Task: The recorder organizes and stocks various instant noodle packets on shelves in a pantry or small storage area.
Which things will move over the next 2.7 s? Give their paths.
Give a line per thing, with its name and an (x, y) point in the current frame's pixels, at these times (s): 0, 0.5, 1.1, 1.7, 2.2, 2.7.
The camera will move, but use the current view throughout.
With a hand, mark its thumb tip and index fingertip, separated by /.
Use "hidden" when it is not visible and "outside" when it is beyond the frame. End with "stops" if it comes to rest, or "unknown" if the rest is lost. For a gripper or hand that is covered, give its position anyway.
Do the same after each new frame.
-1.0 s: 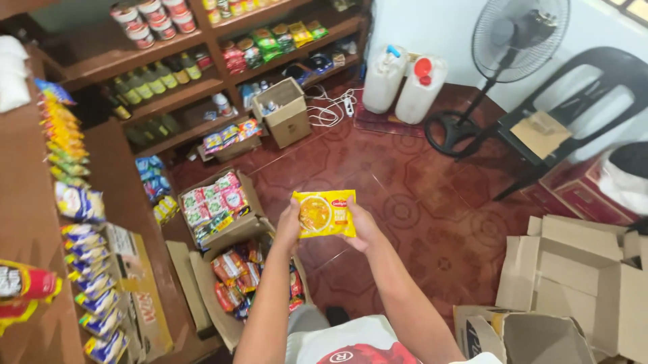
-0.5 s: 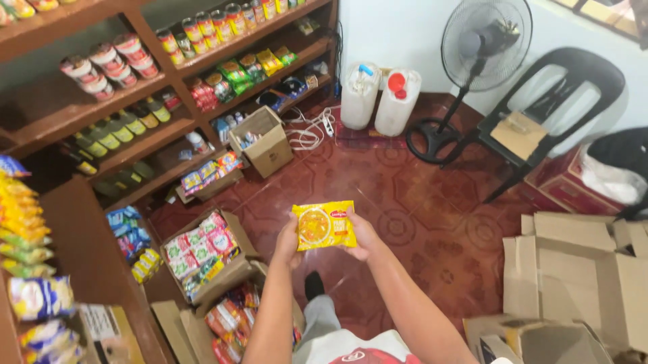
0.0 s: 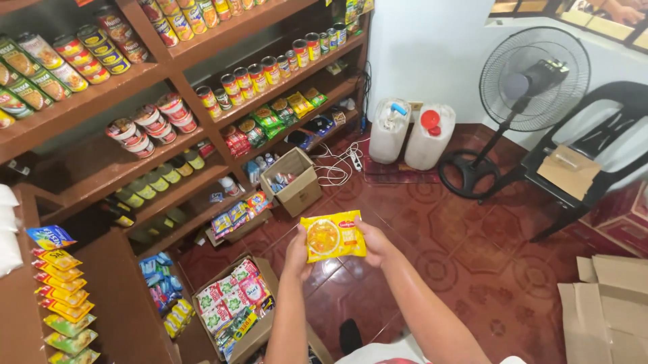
yellow instant noodle packet: (333, 237) (328, 188) (350, 129) (343, 108) (335, 84) (325, 73)
left hand: (301, 225)/(319, 225) (299, 179)/(316, 180) (333, 122)/(341, 127) (322, 101)/(330, 107) (310, 85)/(312, 100) (317, 74)/(323, 75)
right hand: (356, 217)/(338, 224) (347, 168)/(330, 176) (365, 114)/(351, 122) (358, 96)/(349, 101) (351, 73)/(344, 77) (339, 70)/(337, 69)

